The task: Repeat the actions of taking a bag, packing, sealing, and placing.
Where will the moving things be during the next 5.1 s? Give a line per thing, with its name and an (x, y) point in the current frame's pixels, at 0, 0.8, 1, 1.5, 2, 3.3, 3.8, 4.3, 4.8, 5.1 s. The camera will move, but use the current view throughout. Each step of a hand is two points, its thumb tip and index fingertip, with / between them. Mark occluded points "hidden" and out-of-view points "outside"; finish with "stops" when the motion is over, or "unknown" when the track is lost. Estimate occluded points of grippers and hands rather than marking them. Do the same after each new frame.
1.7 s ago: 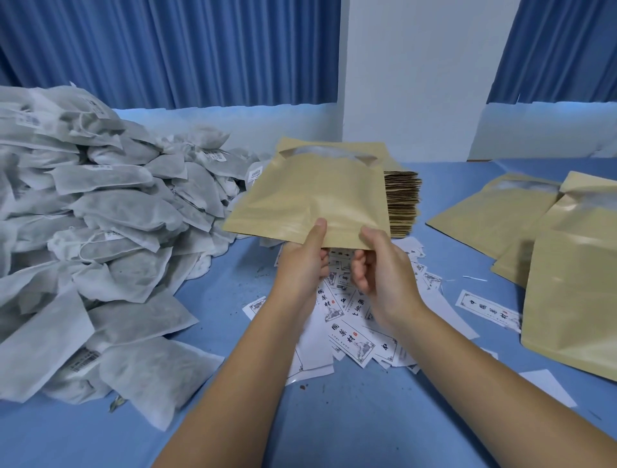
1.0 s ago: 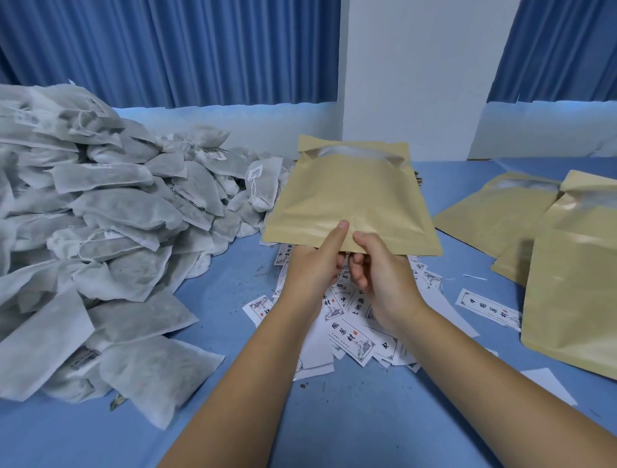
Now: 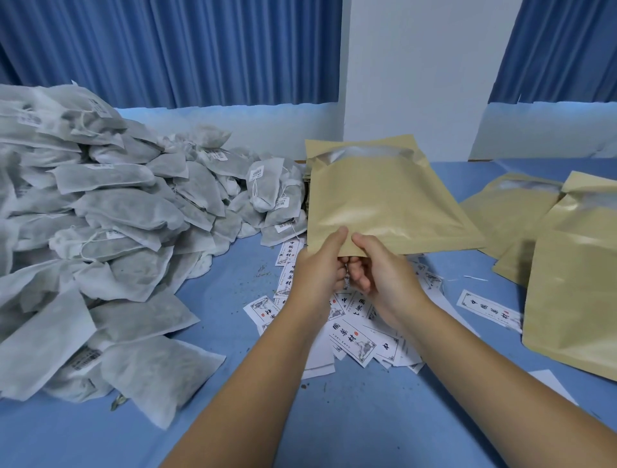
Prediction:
kraft paper pouch: (381, 200) (342, 197) (334, 198) (384, 149) hidden hidden hidden hidden hidden hidden
kraft paper pouch: hidden hidden hidden hidden (353, 155) (399, 221) (403, 221) (404, 217) (446, 283) (440, 281)
left hand: (345, 228)/(347, 253) (335, 230)/(329, 252) (341, 231)/(338, 255) (344, 233)/(341, 259) (330, 242)/(332, 252) (323, 228)/(333, 234) (334, 230)/(355, 244) (335, 232)/(351, 236) (332, 268)/(344, 274) (330, 268)/(349, 273)
right hand: (350, 235)/(352, 263) (360, 234)/(361, 256) (349, 231)/(349, 265) (390, 219)/(382, 221) (369, 226)/(371, 202) (325, 244)/(326, 251) (325, 243)/(336, 246) (331, 246)/(333, 248) (333, 265)/(348, 290) (339, 262)/(347, 282)

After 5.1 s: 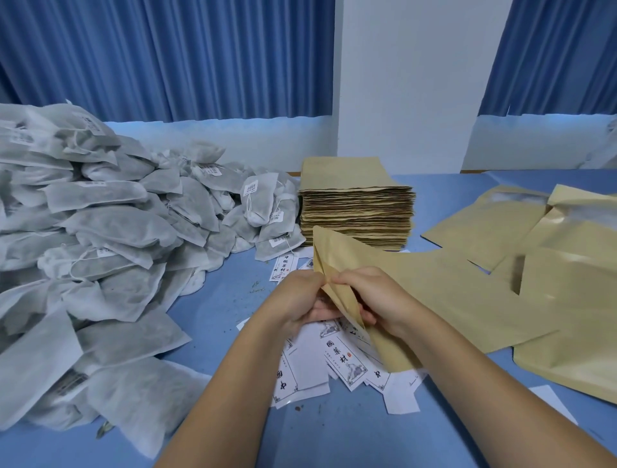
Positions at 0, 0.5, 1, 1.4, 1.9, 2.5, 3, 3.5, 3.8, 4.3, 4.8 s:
kraft paper pouch: (434, 297) (420, 297) (405, 304) (404, 305) (405, 303) (402, 303) (422, 310) (431, 310) (424, 314) (430, 318) (431, 312)
white herbal sachet: (279, 245) (279, 245) (279, 245) (279, 245) (273, 239) (264, 215) (311, 260) (322, 277) hidden hidden hidden
left hand: (325, 284)/(343, 288) (311, 284)/(322, 279) (302, 252)/(284, 260) (282, 268)/(275, 258) (265, 245)/(255, 241) (242, 204)/(232, 204) (312, 257)/(303, 247) (329, 262)/(322, 268) (336, 292)/(341, 304) (283, 261)/(290, 262) (306, 260)/(294, 242)
right hand: (333, 277)/(342, 298) (340, 263)/(360, 279) (327, 263)/(344, 285) (317, 264)/(332, 292) (316, 266)/(329, 292) (315, 265)/(330, 292) (346, 255)/(354, 279) (339, 258)/(352, 286) (327, 262)/(342, 292) (329, 256)/(342, 285) (323, 265)/(337, 291)

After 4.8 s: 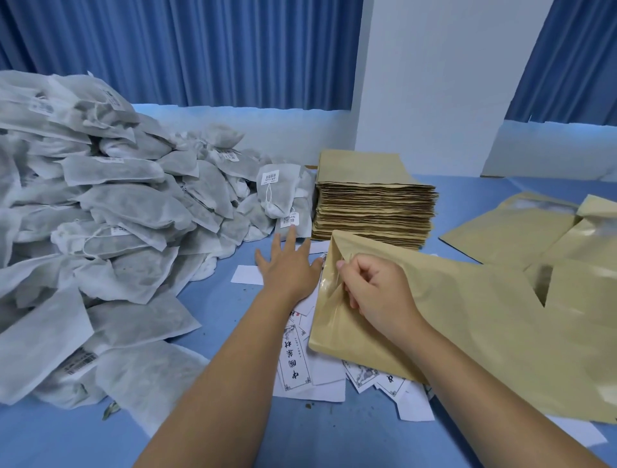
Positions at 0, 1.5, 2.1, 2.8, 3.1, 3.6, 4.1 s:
kraft paper pouch: (458, 318) (434, 306) (428, 294) stops
white herbal sachet: (211, 189) (211, 189) (211, 189) (211, 189) (211, 189) (220, 212) (262, 215)
left hand: (320, 254)/(309, 235) (359, 274)/(357, 302) (251, 248)/(252, 246) (224, 238)/(213, 220) (222, 225)/(207, 214) (229, 221)/(229, 243) (249, 243)/(244, 240)
right hand: (341, 261)/(354, 289) (343, 254)/(360, 291) (334, 250)/(347, 281) (316, 256)/(330, 283) (319, 257)/(333, 284) (317, 257)/(335, 283) (331, 251)/(345, 283)

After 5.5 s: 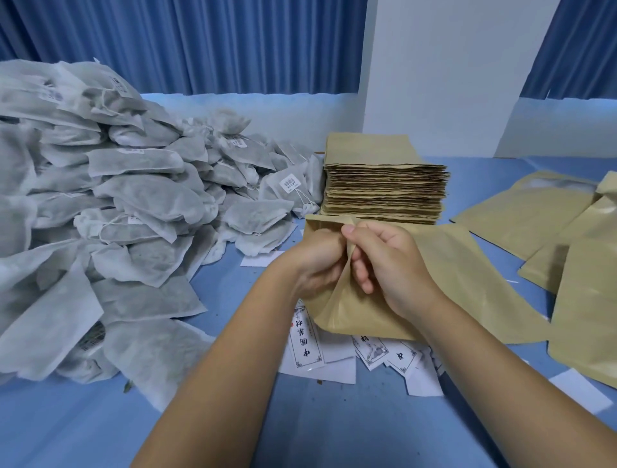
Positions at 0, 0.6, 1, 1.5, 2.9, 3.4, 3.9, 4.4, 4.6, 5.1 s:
kraft paper pouch: (434, 280) (438, 273) (441, 275) (445, 270) (457, 269) (455, 265) (456, 265) (451, 265) (448, 263) (439, 268)
white herbal sachet: (256, 214) (256, 214) (262, 210) (279, 215) hidden hidden hidden hidden hidden hidden
white printed paper label: hidden hidden hidden hidden (322, 258) (326, 256) (322, 241) (352, 241) hidden hidden
left hand: (350, 258)/(358, 267) (359, 266)/(370, 276) (256, 219)/(264, 225) (280, 189)/(276, 200) (313, 274)/(301, 267) (324, 269)/(312, 273) (303, 241)/(309, 247) (340, 240)/(342, 233) (353, 245)/(362, 257) (356, 279)/(359, 282)
right hand: (342, 226)/(354, 257) (355, 221)/(363, 251) (357, 224)/(364, 255) (367, 217)/(373, 246) (383, 215)/(386, 246) (370, 223)/(378, 256) (371, 222)/(378, 254) (371, 214)/(377, 247) (361, 217)/(369, 249) (342, 225)/(357, 261)

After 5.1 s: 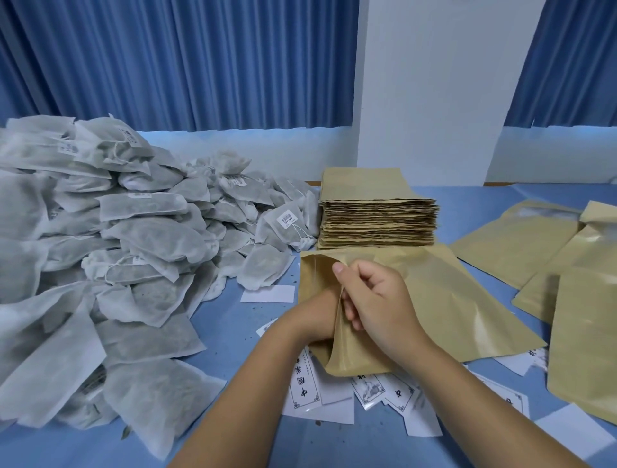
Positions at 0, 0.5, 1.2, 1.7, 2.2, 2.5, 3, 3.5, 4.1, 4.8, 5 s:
kraft paper pouch: (429, 304) (432, 305) (441, 305) (432, 303) (416, 257) (380, 203) (308, 214) (326, 216) (332, 220) (371, 228) (386, 226)
left hand: (353, 313)/(354, 317) (362, 306)/(362, 312) (337, 261)/(334, 285) (319, 241)/(351, 271) (354, 249)/(369, 260) (309, 219)/(332, 218) (274, 230)/(289, 220) (310, 219)/(329, 241) (337, 242)/(345, 261) (348, 249)/(355, 279) (343, 244)/(345, 262)
right hand: (336, 262)/(350, 299) (350, 255)/(362, 291) (350, 256)/(369, 278) (335, 288)/(325, 269) (372, 256)/(353, 257) (372, 255)/(356, 255) (358, 255)/(347, 281) (367, 251)/(361, 261) (371, 256)/(376, 267) (361, 254)/(354, 286) (377, 255)/(386, 273)

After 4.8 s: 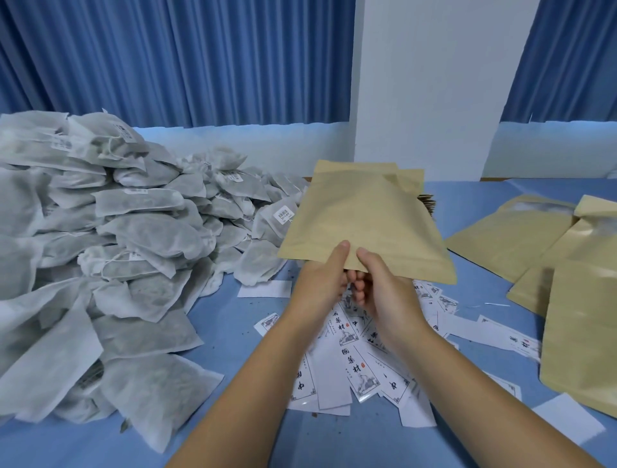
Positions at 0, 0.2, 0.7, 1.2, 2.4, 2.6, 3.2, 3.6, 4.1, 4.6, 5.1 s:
kraft paper pouch: (366, 222) (382, 220) (389, 223) (372, 221) (365, 220) (368, 220) (375, 218) (362, 221) (597, 151) hidden hidden
kraft paper pouch: (355, 167) (355, 167) (355, 167) (355, 167) (355, 167) (355, 167) (355, 167) (355, 167) (355, 167) (355, 167) (373, 181)
left hand: (344, 243)/(351, 273) (339, 238)/(341, 257) (334, 239)/(334, 257) (348, 246)/(337, 265) (330, 240)/(332, 261) (322, 235)/(328, 253) (308, 237)/(314, 253) (301, 230)/(321, 249) (314, 260)/(326, 268) (310, 255)/(322, 261) (312, 256)/(323, 263)
right hand: (356, 248)/(350, 280) (373, 249)/(381, 267) (361, 249)/(362, 265) (360, 250)/(364, 269) (371, 252)/(378, 279) (377, 250)/(384, 279) (385, 245)/(393, 273) (378, 251)/(384, 270) (386, 239)/(427, 197) (355, 230)/(366, 192) (389, 216)/(385, 209)

